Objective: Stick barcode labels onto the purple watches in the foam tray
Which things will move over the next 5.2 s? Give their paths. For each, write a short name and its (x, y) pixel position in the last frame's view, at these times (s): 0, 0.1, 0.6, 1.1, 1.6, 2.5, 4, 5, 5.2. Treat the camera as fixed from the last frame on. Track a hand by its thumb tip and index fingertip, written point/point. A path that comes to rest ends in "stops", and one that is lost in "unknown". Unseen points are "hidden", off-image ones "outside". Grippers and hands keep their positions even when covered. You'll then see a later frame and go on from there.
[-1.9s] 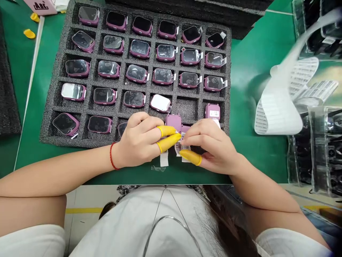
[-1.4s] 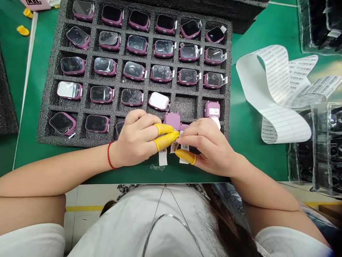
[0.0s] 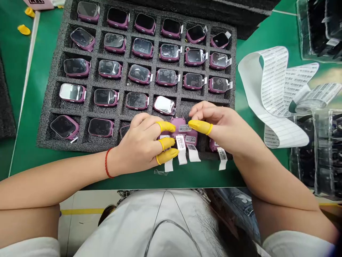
purple watch: (179, 127) (179, 128) (178, 129) (178, 129) (178, 129) (177, 120) (190, 110) stops
purple watch: (219, 85) (219, 85) (219, 85) (219, 85) (219, 85) (219, 85) hidden (180, 125) (185, 124)
small barcode label: (185, 128) (183, 129) (180, 130) (179, 130) (180, 129) (179, 120) hidden hidden hidden
left hand: (177, 151)/(171, 143) (176, 146)/(171, 139) (176, 149)/(178, 142) (177, 149)/(178, 141) (176, 147)/(179, 141) (169, 131)/(177, 102) (184, 115)/(190, 98) (179, 134)/(183, 111) (183, 133)/(185, 131)
right hand: (188, 126)/(194, 131) (184, 124)/(190, 129) (183, 124)/(187, 131) (183, 124)/(188, 131) (183, 124)/(188, 131) (178, 122)/(183, 115) unknown

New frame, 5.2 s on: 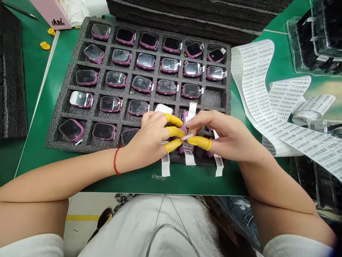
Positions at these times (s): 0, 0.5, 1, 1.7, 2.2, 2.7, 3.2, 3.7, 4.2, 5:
purple watch: (181, 131) (179, 130) (179, 130) (178, 133) (178, 134) (177, 134) (177, 134) (177, 134) (177, 133) (205, 93)
small barcode label: hidden (184, 146) (191, 137) (200, 125) (182, 132) (178, 135) (178, 135) (177, 135) (176, 135) hidden
left hand: (180, 139)/(182, 137) (177, 137)/(180, 137) (177, 138)/(178, 139) (179, 145)/(181, 146) (175, 143)/(179, 119) (175, 142)/(180, 118) (176, 143)/(180, 119) (178, 143)/(181, 119) (173, 144)/(179, 120) (210, 102)/(213, 93)
right hand: (191, 139)/(188, 139) (191, 148)/(186, 149) (184, 139)/(183, 139) (202, 124)/(211, 128) (186, 129)/(191, 135) (182, 131)/(186, 136) (182, 130)/(185, 136) (182, 132)/(185, 137) (174, 132)/(179, 128) (275, 79)/(261, 95)

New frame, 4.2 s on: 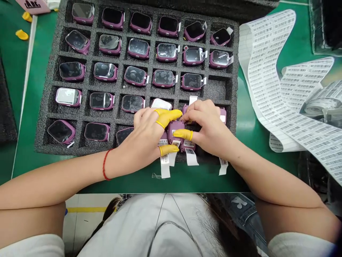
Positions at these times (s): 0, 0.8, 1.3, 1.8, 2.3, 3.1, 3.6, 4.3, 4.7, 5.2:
purple watch: (176, 131) (206, 83) (222, 87) (219, 88) (216, 89) stops
purple watch: (192, 81) (197, 81) (201, 81) (197, 80) (177, 133) (177, 131) (177, 130) (178, 130) (179, 131) (177, 139)
small barcode label: hidden hidden hidden hidden hidden hidden hidden hidden (184, 142) (188, 124)
left hand: (173, 143)/(179, 116) (214, 95)/(217, 84) (204, 74)/(207, 66) (194, 84)/(196, 76) (173, 135)/(177, 124) (176, 136)/(181, 135) (175, 137)/(179, 137) (175, 136)/(178, 138) (176, 136)/(177, 138) (176, 145)/(177, 131)
right hand: (173, 130)/(179, 125) (304, 59)/(281, 83) (229, 91)/(218, 93) (216, 91)/(208, 87) (181, 129)/(183, 129) (185, 139)/(185, 138) (184, 139)/(180, 141) (186, 136)/(182, 139) (189, 140)/(189, 143) (190, 124)/(196, 130)

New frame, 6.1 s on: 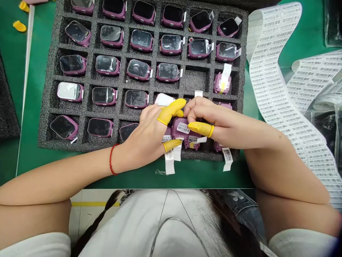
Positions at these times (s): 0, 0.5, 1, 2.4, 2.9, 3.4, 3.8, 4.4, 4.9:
purple watch: (180, 128) (180, 129) (181, 129) (180, 128) (199, 72) (198, 80) stops
purple watch: (165, 101) (165, 101) (165, 101) (165, 101) (165, 101) (167, 104) (169, 97) (177, 132) (180, 134)
left hand: (181, 139)/(189, 105) (182, 140)/(189, 107) (181, 139)/(189, 109) (178, 139)/(185, 113) (202, 63)/(197, 67) (173, 100)/(178, 93) (164, 99)/(174, 91) (176, 137)/(182, 131) (178, 142)/(182, 139)
right hand: (189, 124)/(193, 131) (192, 129)/(193, 134) (194, 130)/(193, 133) (186, 116)/(195, 128) (260, 55)/(232, 80) (246, 63)/(227, 84) (245, 71)/(224, 91) (185, 133)/(184, 128) (187, 153)/(183, 158)

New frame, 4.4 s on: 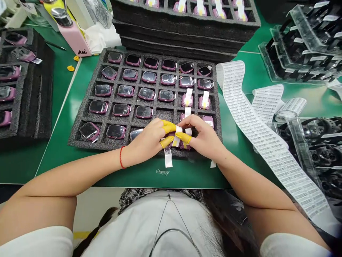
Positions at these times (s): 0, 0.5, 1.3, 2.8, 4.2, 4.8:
left hand: (173, 137)/(177, 134) (174, 141)/(177, 140) (173, 140)/(174, 141) (175, 149)/(177, 128) (174, 153)/(178, 128) (169, 149)/(178, 131)
right hand: (178, 134)/(178, 131) (180, 145)/(177, 148) (180, 142)/(175, 145) (180, 138)/(183, 143) (175, 137)/(180, 136) (174, 135)/(179, 138)

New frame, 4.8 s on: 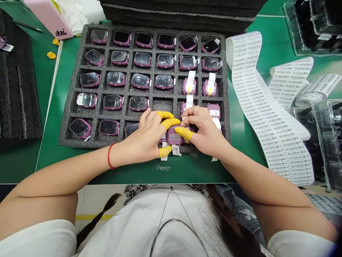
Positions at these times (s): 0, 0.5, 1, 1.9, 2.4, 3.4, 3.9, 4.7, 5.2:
purple watch: (175, 135) (179, 134) (163, 108) stops
purple watch: (132, 129) (132, 129) (132, 129) (167, 130) (171, 134) stops
left hand: (169, 145)/(178, 124) (178, 143)/(182, 124) (161, 98)/(165, 95) (163, 137)/(169, 121) (174, 139)/(176, 129) (173, 138)/(173, 138) (172, 137)/(174, 138) stops
right hand: (173, 129)/(180, 131) (179, 126)/(182, 128) (191, 112)/(190, 116) (177, 131)/(176, 126) (178, 140)/(177, 143) (174, 143)/(174, 140) (177, 141)/(172, 138) (175, 144)/(174, 141) (177, 140)/(175, 140)

